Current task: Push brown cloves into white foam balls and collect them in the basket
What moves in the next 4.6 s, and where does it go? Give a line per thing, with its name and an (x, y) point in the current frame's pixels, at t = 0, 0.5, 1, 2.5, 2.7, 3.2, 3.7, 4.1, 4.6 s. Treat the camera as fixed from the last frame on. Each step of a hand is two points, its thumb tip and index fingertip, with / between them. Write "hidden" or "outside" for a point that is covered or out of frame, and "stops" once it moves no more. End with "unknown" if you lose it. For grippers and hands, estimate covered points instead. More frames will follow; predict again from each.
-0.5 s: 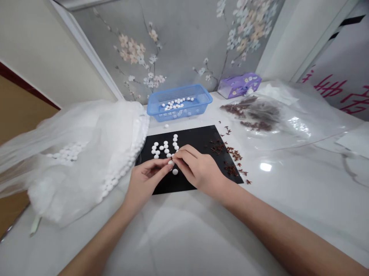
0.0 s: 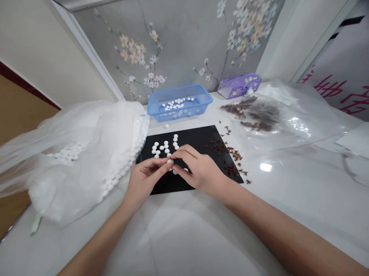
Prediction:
white foam ball: (170, 162) (170, 162) (169, 162) (163, 159) (162, 161) (163, 163) (163, 163) hidden hidden
white foam ball: (156, 156) (156, 156) (156, 156) hidden hidden (157, 156) (159, 154) (174, 163) (170, 163)
brown clove: hidden hidden hidden hidden hidden (202, 144) (195, 138) (176, 156) (173, 159)
left hand: (171, 165)/(171, 162) (171, 165)/(171, 163) (169, 165)/(169, 162) (164, 160)/(164, 158) (162, 162)/(163, 160) (155, 159)/(153, 150) (160, 157)/(158, 154) (174, 164)/(174, 162) (173, 165)/(173, 162)
right hand: (175, 166)/(171, 159) (175, 165)/(171, 161) (173, 165)/(171, 160) (214, 145)/(207, 145) (214, 145)/(206, 143) (209, 143)/(205, 147) (197, 138)/(194, 141) (179, 153)/(177, 156) (176, 157)/(176, 161)

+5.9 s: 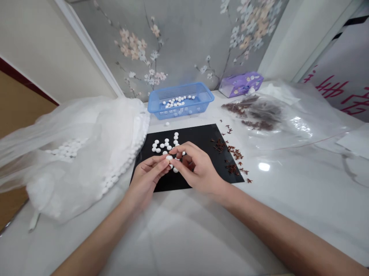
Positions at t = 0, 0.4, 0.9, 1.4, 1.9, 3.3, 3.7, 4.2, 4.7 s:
white foam ball: (169, 158) (169, 158) (170, 159) (170, 158) (170, 160) (172, 168) stops
brown clove: hidden hidden hidden hidden (211, 139) hidden hidden (187, 149) (186, 151)
left hand: (167, 160)/(168, 158) (168, 160)/(169, 158) (168, 161)/(169, 159) (170, 160)/(169, 157) (172, 161)/(170, 160) (171, 165)/(172, 169) (166, 161)/(166, 169) (158, 156)/(161, 148) (156, 155)/(158, 151)
right hand: (174, 161)/(171, 158) (173, 162)/(169, 159) (173, 162)/(170, 161) (181, 155)/(178, 151) (214, 138)/(211, 141) (180, 163)/(178, 167) (182, 161)/(180, 165) (193, 147)/(190, 153) (191, 151)/(189, 156)

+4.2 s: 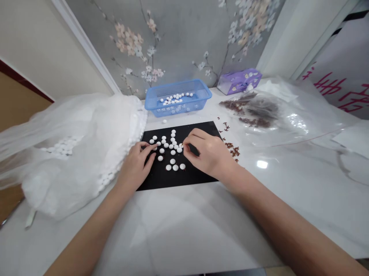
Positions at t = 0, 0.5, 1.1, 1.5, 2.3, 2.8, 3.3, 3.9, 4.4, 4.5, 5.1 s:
white foam ball: (155, 147) (152, 151) (169, 158) stops
brown clove: (183, 146) (182, 149) (172, 155) (170, 156) (171, 157) (171, 157) (171, 158) (169, 159) (168, 157) hidden hidden
left hand: (154, 154)/(158, 146) (153, 153)/(154, 149) (167, 158)/(170, 154) (166, 157)/(170, 157) (166, 159)/(171, 159) (167, 159)/(171, 159) (167, 158)/(171, 161) (164, 158)/(167, 158) (163, 158)/(166, 157) (162, 158)/(166, 157) (164, 158)/(168, 160)
right hand: (189, 144)/(186, 150) (187, 149)/(185, 154) (178, 156)/(173, 159) (177, 157)/(174, 161) (178, 159)/(174, 161) (177, 158)/(173, 161) (176, 160)/(172, 162) (168, 165)/(168, 161) (167, 163)/(168, 154) (167, 163)/(167, 156) (168, 164)/(173, 167)

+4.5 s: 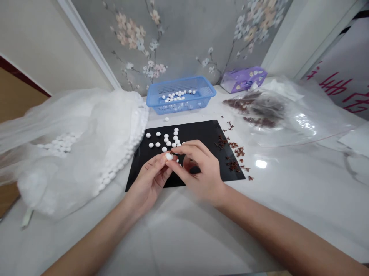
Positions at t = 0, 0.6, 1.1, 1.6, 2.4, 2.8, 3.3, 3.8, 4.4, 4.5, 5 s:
white foam ball: (170, 156) (171, 157) (172, 158) (169, 156) (169, 155) (170, 158) (170, 162) (148, 147) (150, 154) stops
brown clove: hidden hidden hidden hidden hidden (217, 144) (210, 144) (209, 142) (201, 143) (200, 143) (191, 144)
left hand: (166, 157)/(170, 156) (167, 157)/(172, 159) (169, 157)/(174, 159) (167, 156)/(169, 158) (168, 157)/(170, 149) (168, 158)/(172, 152) (170, 163)/(172, 161) (152, 150)/(152, 146) (157, 151)/(155, 143) (157, 151)/(157, 144) (153, 150)/(153, 149)
right hand: (172, 162)/(173, 155) (173, 163)/(178, 166) (174, 164)/(183, 169) (172, 162)/(174, 164) (198, 140)/(203, 144) (223, 144)/(221, 147) (215, 144)/(211, 144) (214, 141)/(211, 144) (212, 138)/(210, 141) (211, 137)/(209, 141) (195, 144)/(194, 145)

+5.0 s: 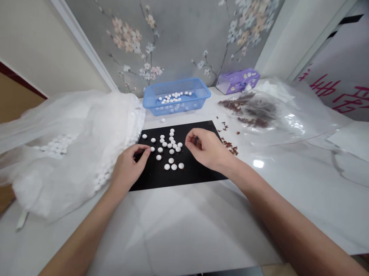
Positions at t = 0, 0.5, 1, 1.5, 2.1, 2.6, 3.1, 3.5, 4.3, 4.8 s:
white foam ball: (152, 149) (156, 150) (162, 156) stops
brown clove: (186, 144) (173, 148) (168, 152) (166, 155) (166, 157) (165, 156) hidden hidden hidden hidden
left hand: (149, 151)/(150, 150) (158, 152)/(157, 146) (165, 158)/(163, 154) (163, 159)/(161, 157) (164, 161)/(162, 160) (164, 159)/(162, 161) (161, 156)/(163, 161) (161, 156)/(163, 160) (162, 157)/(166, 160) (160, 155)/(164, 159)
right hand: (190, 144)/(188, 146) (173, 148)/(178, 153) (168, 152)/(174, 159) (166, 155)/(169, 158) (167, 160)/(171, 158) (167, 155)/(167, 154) (167, 163)/(163, 161) (168, 161)/(164, 164) (168, 163)/(166, 164) (166, 162)/(164, 158)

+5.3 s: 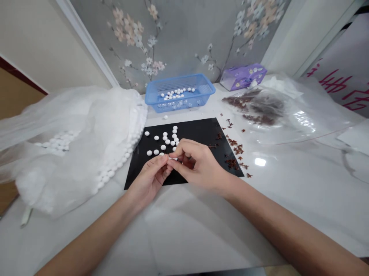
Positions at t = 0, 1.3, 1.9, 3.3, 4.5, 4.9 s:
white foam ball: (167, 156) (163, 149) (165, 152) (164, 154) hidden (167, 151)
brown clove: hidden (214, 137) (210, 139) (206, 144) (202, 144) (196, 142)
left hand: (168, 156)/(169, 159) (160, 148)/(162, 142) (169, 155)/(167, 145) (165, 157)/(170, 151) (169, 159)/(176, 151) (166, 155)/(167, 150)
right hand: (172, 162)/(178, 166) (220, 138)/(214, 137) (215, 139)/(212, 139) (212, 146)/(207, 146) (207, 145)/(202, 144) (200, 142)/(198, 143)

